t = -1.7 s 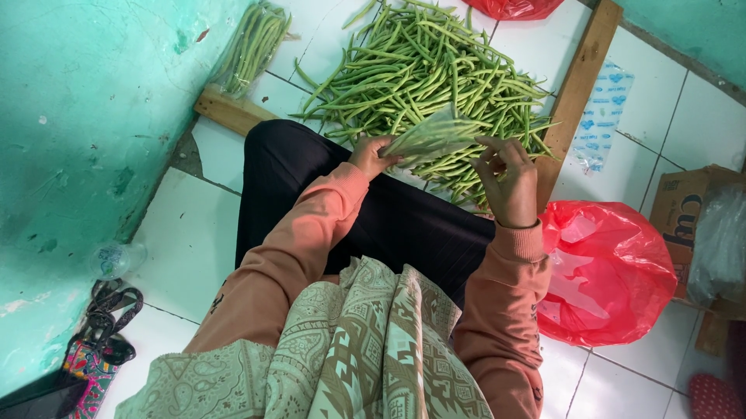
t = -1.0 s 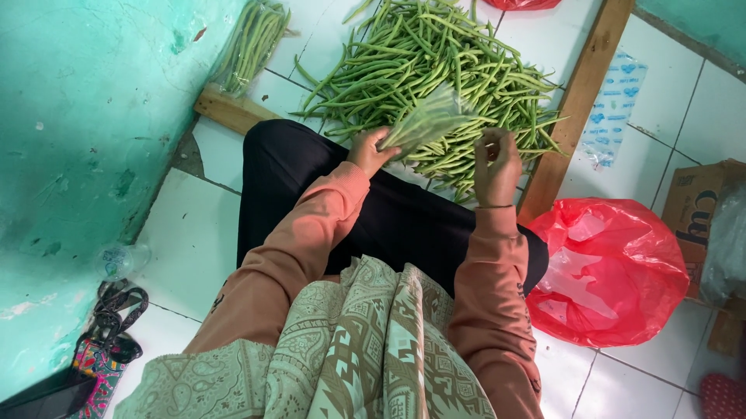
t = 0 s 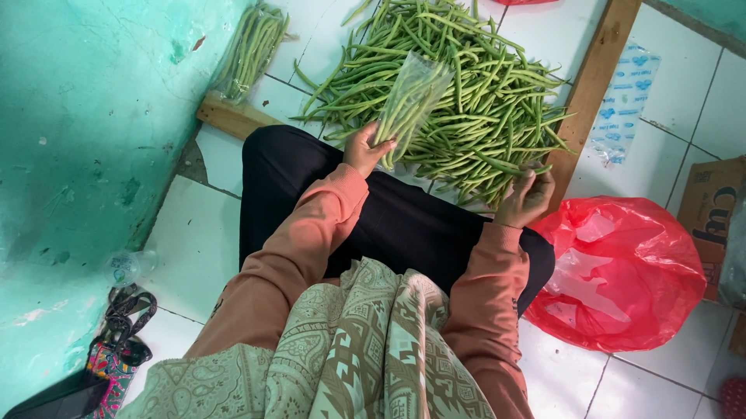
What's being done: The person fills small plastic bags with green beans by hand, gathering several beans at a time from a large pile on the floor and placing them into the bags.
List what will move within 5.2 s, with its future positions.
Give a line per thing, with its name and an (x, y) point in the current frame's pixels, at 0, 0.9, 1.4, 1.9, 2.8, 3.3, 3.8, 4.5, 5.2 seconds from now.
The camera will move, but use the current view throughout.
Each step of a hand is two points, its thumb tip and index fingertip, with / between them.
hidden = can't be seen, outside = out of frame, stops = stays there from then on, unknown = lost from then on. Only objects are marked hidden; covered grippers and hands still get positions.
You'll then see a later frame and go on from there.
clear plastic bag of green beans: (409, 107) (409, 111) (423, 128) (432, 140) (426, 137) (425, 139) (422, 140) (453, 144) (459, 153)
single green bean: (508, 166) (505, 157) (500, 141) (474, 158) (455, 148) (434, 146) hidden hidden hidden
left hand: (398, 140)/(395, 126) (400, 143)/(395, 128) (400, 151)/(396, 137) (403, 156)/(401, 140) (403, 157)/(404, 143) (404, 159)/(406, 145) (405, 157)/(406, 145) (441, 175)/(444, 145) (445, 176)/(442, 162)
right hand: (534, 171)/(537, 165) (490, 168)/(503, 159) (533, 167)/(527, 150) (503, 167)/(494, 163) (479, 147)/(478, 142) (450, 141)/(452, 142) (451, 145)/(453, 145) (503, 128)/(521, 110) (456, 190)/(457, 185)

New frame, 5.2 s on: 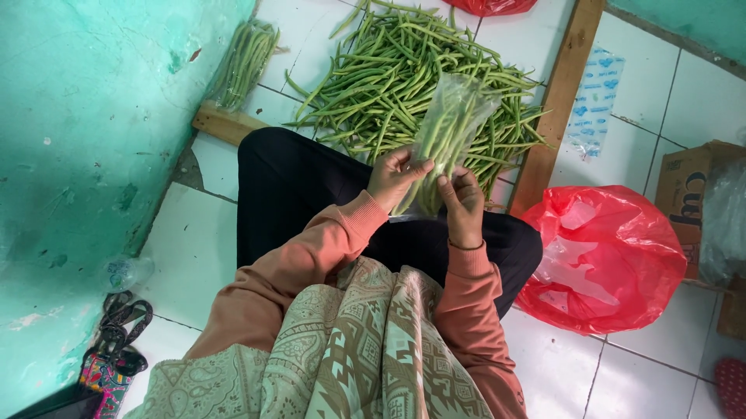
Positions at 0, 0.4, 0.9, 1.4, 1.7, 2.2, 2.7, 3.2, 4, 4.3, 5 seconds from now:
clear plastic bag of green beans: (445, 142) (439, 147) (397, 142) (372, 117) (376, 116) (375, 120) (377, 122) (402, 143) (410, 161) stops
single green bean: hidden hidden hidden hidden hidden (485, 155) (509, 159) (515, 132) (486, 117) (471, 126) (427, 146)
left hand: (434, 163)/(431, 152) (422, 158)/(426, 155) (398, 146)/(398, 142) (377, 117)/(368, 112) (378, 120)/(377, 118) (376, 123)/(375, 118) (375, 124)/(380, 124) (390, 149)/(397, 147) (397, 177)/(406, 169) (401, 182)/(410, 172) (402, 184)/(411, 175)
right hand: (445, 177)/(446, 173) (453, 176)/(449, 173) (426, 171)/(429, 168) (512, 165)/(524, 175) (512, 160)/(509, 160) (505, 153)/(501, 150) (534, 160)/(525, 164) (571, 140)/(553, 138) (544, 117)/(525, 110) (499, 112)/(486, 114) (441, 125)/(447, 120)

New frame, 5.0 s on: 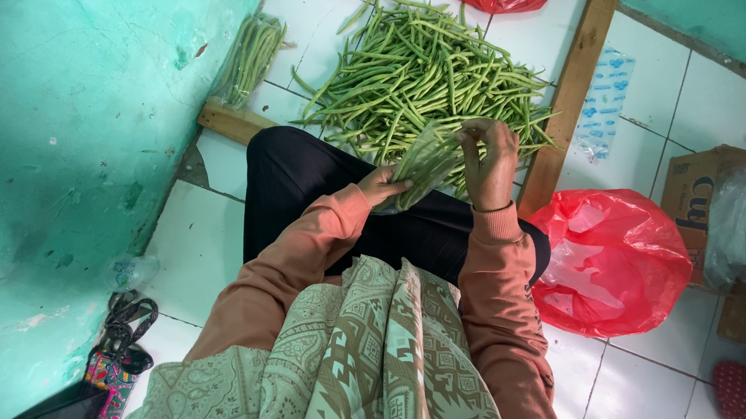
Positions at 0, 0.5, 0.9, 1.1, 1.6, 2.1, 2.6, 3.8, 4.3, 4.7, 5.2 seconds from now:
clear plastic bag of green beans: (424, 165) (414, 168) (410, 173) (414, 173) (452, 171) (466, 174) (482, 175) (464, 161) (439, 164) (429, 171) (402, 145)
left hand: (412, 185)/(422, 175) (408, 175)/(419, 167) (412, 176)/(425, 167) (414, 179)/(426, 168) (443, 192)/(449, 176) (506, 160)/(503, 123) (544, 137)/(545, 125) (481, 164)/(472, 146) (466, 160)/(448, 142) (430, 141)/(419, 136) (352, 120)/(346, 106)
right hand: (460, 128)/(466, 123) (432, 147)/(439, 145) (421, 161)/(425, 156) (424, 168)/(430, 144) (532, 158)/(550, 135) (434, 216)/(435, 201) (439, 207)/(442, 203) (460, 198)/(453, 188) (442, 208)/(446, 199) (468, 199)/(459, 193) (452, 167)/(453, 160)

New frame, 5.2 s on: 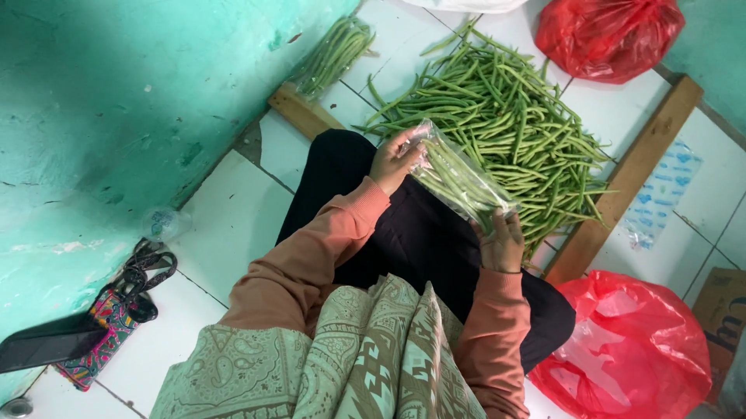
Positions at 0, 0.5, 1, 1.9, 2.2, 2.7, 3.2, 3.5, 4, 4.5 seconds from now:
clear plastic bag of green beans: (457, 178) (373, 108) (319, 60) (337, 60) stops
left hand: (424, 143)/(420, 128) (314, 101)/(315, 76) (293, 99)/(281, 77) (313, 118)/(297, 101) (337, 111)/(335, 91) (423, 195)/(412, 190) (431, 227)/(420, 222) (441, 233)/(432, 236) (430, 218)/(450, 205) (434, 209)/(427, 184)
right hand: (500, 213)/(501, 207) (419, 109)/(423, 99) (354, 48)/(373, 28) (369, 133)/(364, 121) (414, 180)/(413, 168) (445, 217)/(447, 208) (435, 226)/(437, 217) (455, 221)/(451, 209) (452, 225)/(451, 219) (446, 230)/(450, 229)

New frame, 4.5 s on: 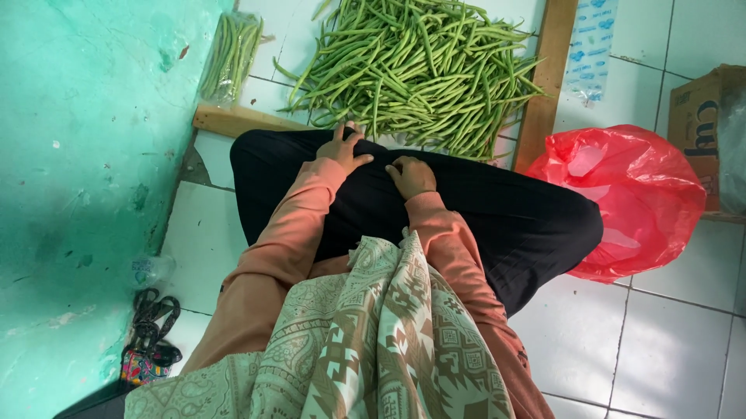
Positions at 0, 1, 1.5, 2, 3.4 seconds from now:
left hand: (372, 153)/(359, 135) (373, 128)/(367, 130) (375, 161)/(367, 161) (352, 92)/(343, 94) (377, 184)/(374, 184)
right hand: (390, 166)/(395, 165) (371, 167)/(395, 192) (371, 209)/(394, 232) (393, 160)/(400, 162) (568, 176)/(573, 169)

